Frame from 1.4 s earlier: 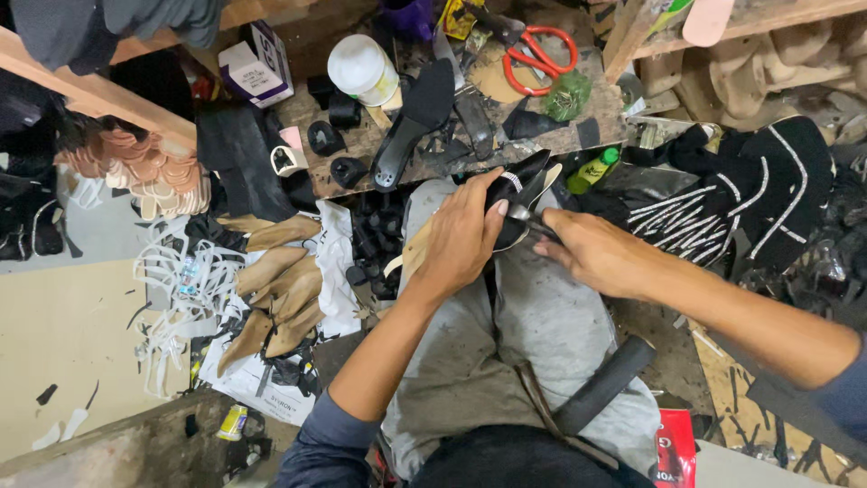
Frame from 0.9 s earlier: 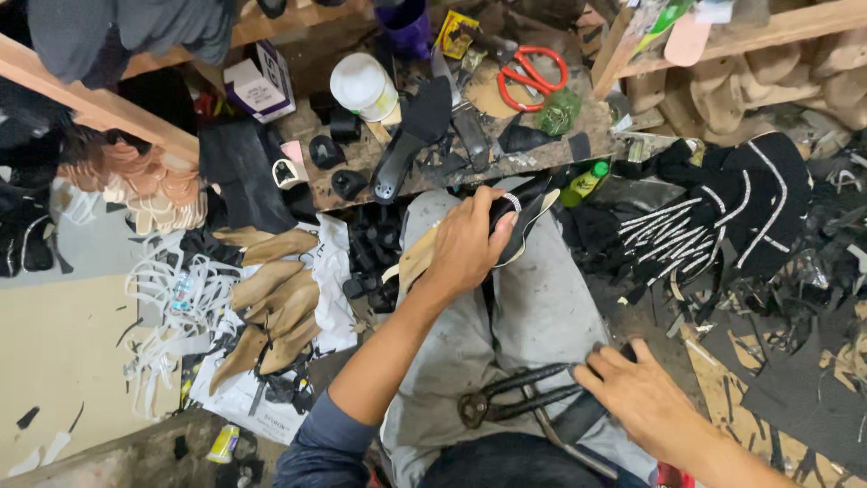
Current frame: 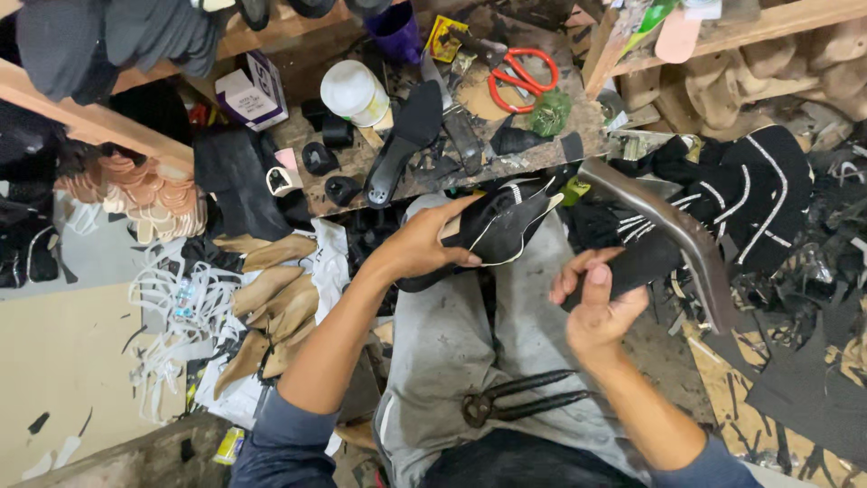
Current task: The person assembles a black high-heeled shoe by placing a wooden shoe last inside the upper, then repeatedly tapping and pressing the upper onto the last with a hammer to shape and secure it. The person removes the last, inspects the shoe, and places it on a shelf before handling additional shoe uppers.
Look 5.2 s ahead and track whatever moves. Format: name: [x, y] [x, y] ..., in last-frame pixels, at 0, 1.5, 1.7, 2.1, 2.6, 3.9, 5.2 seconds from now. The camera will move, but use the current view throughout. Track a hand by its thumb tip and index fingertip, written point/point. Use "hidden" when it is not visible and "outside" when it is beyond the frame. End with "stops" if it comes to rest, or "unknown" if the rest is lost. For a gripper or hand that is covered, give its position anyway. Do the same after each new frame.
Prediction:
black shoe with rhinestone strap on a wooden last: [488, 233] [471, 243] [455, 256] [378, 242] [420, 312] [419, 327] [456, 267]
black-handled metal pincers: [515, 400] [515, 400] [515, 400] [494, 413] [493, 366] [458, 340] [473, 304]
curved metal hammer with black handle: [648, 247] [494, 310] [544, 443] [589, 459] stops
left hand: [471, 266]/[479, 197] [435, 283]/[433, 226] [468, 271]/[461, 212] [371, 245]/[340, 201] [393, 376]/[380, 341] [394, 391]/[395, 345] [433, 315]/[428, 272]
right hand: [610, 265]/[603, 263] [515, 337]/[523, 311] [568, 424]/[566, 402] [486, 437]/[483, 410] [464, 416]/[453, 408] [461, 401]/[455, 387] [484, 338]/[490, 325]

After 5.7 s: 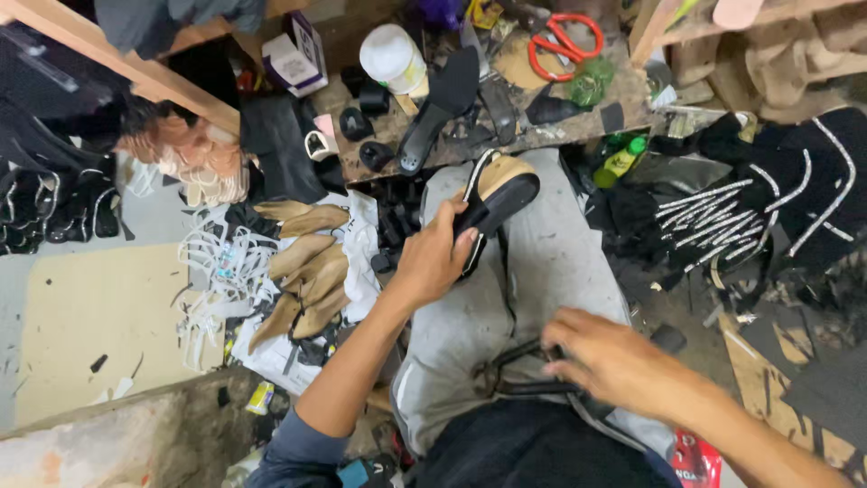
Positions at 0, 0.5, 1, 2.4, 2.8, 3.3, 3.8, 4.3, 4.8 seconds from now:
black shoe with rhinestone strap on a wooden last: [490, 201] [494, 233] [486, 223] [465, 209] [476, 213] [460, 205] [504, 258] [438, 232] [431, 249]
curved metal hammer with black handle: [603, 404] [674, 358] [476, 305] [461, 186] [482, 185] [520, 269] [488, 363] stops
left hand: [470, 230]/[457, 206] [466, 287]/[460, 237] [467, 276]/[457, 236] [452, 250]/[445, 214] [455, 258]/[450, 224] [435, 257]/[425, 204] [418, 238]/[383, 179] [359, 207]/[453, 172] [320, 189]/[413, 168]
right hand: [557, 379]/[553, 347] [710, 392]/[691, 352] [505, 314]/[516, 290] [512, 244]/[517, 215] [528, 215]/[535, 228] [563, 304]/[567, 283] [573, 296]/[560, 268] [461, 311]/[478, 253] [479, 328]/[489, 277]

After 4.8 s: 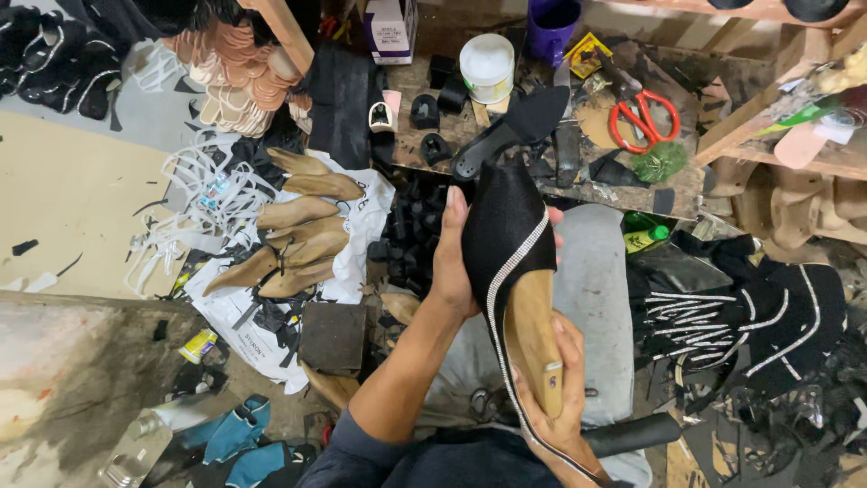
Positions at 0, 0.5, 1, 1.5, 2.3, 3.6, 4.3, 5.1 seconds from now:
black shoe with rhinestone strap on a wooden last: [518, 278] [502, 199] [630, 192] [665, 206] [637, 189] [609, 195] [599, 205] [613, 211]
black-handled metal pincers: [496, 408] [493, 399] [576, 358] [709, 230] [627, 271] [611, 232] [617, 238] [626, 239]
left hand: [447, 181]/[541, 197] [494, 168]/[497, 144] [636, 206]/[652, 151] [660, 186]/[675, 141] [627, 196]/[643, 162] [599, 193]/[614, 162] [600, 188]/[615, 167] [618, 194]/[626, 172]
right hand: [518, 367]/[556, 324] [505, 380]/[512, 364] [601, 350]/[584, 315] [711, 215]/[741, 208] [657, 267]/[642, 268] [651, 255]/[653, 235] [632, 250]/[646, 234] [650, 257]/[664, 241]

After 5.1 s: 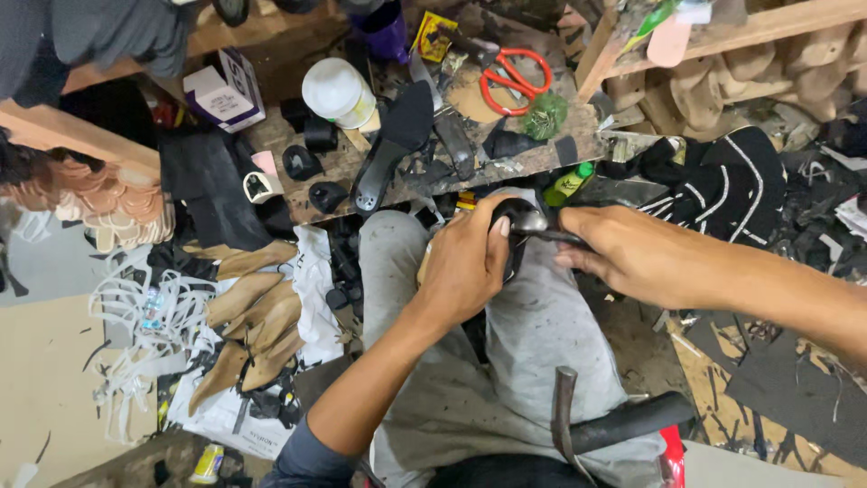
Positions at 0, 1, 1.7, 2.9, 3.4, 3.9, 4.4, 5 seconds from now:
black shoe with rhinestone strap on a wooden last: [512, 241] [499, 277] [463, 328] [467, 331] [457, 304] [460, 306] [474, 325] [476, 339]
black-handled metal pincers: [549, 232] [552, 249] [502, 423] stops
curved metal hammer with black handle: [607, 427] [607, 427] [607, 419] [605, 312] [530, 259] [652, 283] [511, 265] [506, 297]
left hand: [509, 223]/[508, 194] [523, 217]/[539, 208] [436, 261]/[461, 239] [450, 259]/[486, 248] [450, 241]/[470, 226] [471, 269]/[475, 244] [483, 275]/[484, 256] [487, 284]/[484, 249]
right hand: [571, 263]/[577, 242] [549, 280]/[563, 260] [581, 426]/[590, 407] [593, 345]/[576, 273] [525, 235]/[517, 196] [511, 304]/[520, 288] [510, 291]/[510, 273] [504, 321]/[511, 310]

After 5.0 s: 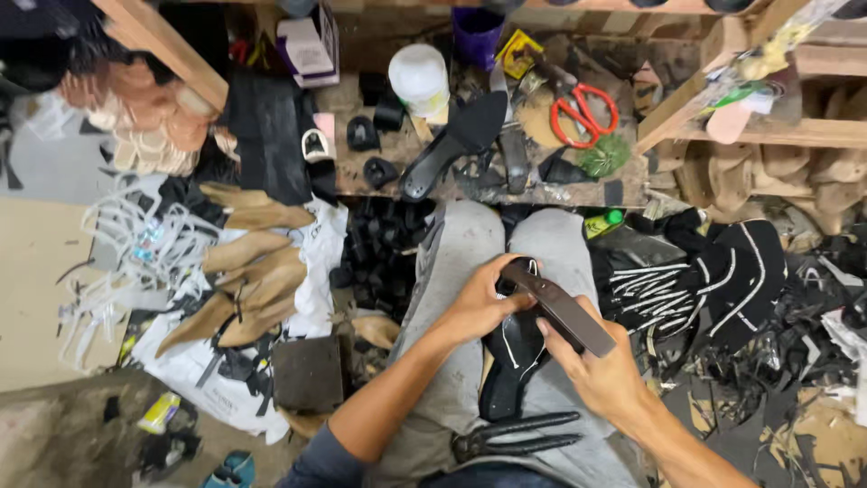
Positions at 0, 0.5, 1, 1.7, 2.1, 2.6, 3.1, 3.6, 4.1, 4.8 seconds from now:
black shoe with rhinestone strap on a wooden last: [512, 346] [525, 326] [528, 289] [599, 326] [548, 307] [522, 303] [509, 221] [528, 248] [547, 280] [556, 283]
black-handled metal pincers: [509, 436] [509, 436] [509, 436] [509, 436] [509, 436] [509, 436] [481, 437] [548, 391] [613, 273] [641, 329]
curved metal hammer with black handle: [562, 312] [646, 335] [627, 297] [604, 471] stops
left hand: [535, 297]/[540, 264] [546, 342]/[509, 280] [545, 315]/[540, 227] [578, 351]/[617, 243] [487, 201]/[596, 226] [473, 224]/[514, 205] [511, 201]/[487, 177] [518, 229]/[504, 188] [528, 267]/[546, 230] [538, 276]/[554, 233]
right hand: [548, 335]/[555, 326] [604, 345]/[612, 327] [650, 347]/[631, 322] [572, 428]/[572, 376] [516, 426]/[587, 363] [585, 398]/[550, 354] [495, 441]/[499, 414] [557, 385]/[547, 364] [566, 296]/[598, 271] [598, 326]/[646, 337]

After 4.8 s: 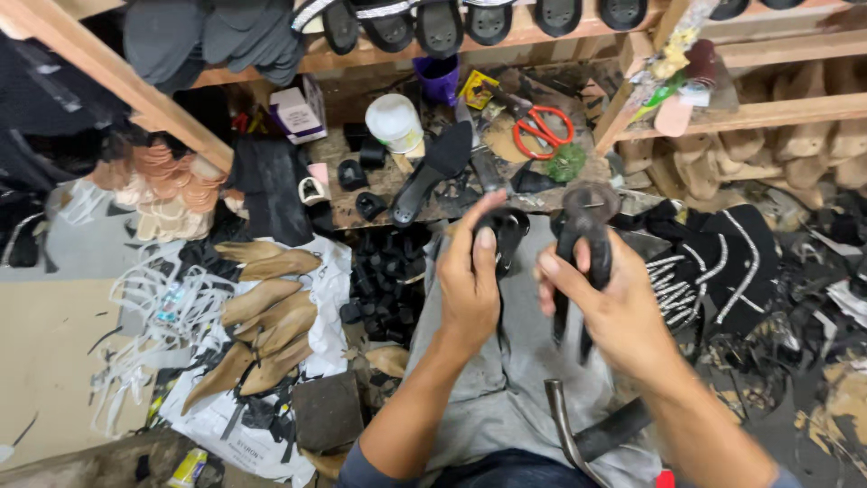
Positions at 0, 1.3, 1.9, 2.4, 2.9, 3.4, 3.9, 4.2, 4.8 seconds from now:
black shoe with rhinestone strap on a wooden last: [504, 237] [475, 224] [491, 232] [494, 241] [495, 250] [493, 255] [484, 265] [480, 262] [503, 304]
black-handled metal pincers: [580, 264] [505, 237] [515, 244] [510, 255] [513, 272] [508, 289] [490, 305] [482, 305] [483, 435]
left hand: [488, 232]/[496, 199] [468, 202]/[482, 167] [485, 228]/[480, 160] [479, 246]/[472, 172] [480, 256]/[475, 182] [480, 272]/[477, 202] [474, 283]/[477, 247] [472, 282]/[473, 254] [504, 274]/[495, 262]
right hand: [543, 266]/[583, 268] [511, 244]/[519, 217] [537, 262]/[536, 243] [545, 280]/[544, 267] [529, 303]/[533, 288] [515, 319]/[517, 300] [500, 324]/[514, 312] [493, 329]/[507, 320] [612, 432]/[595, 395]

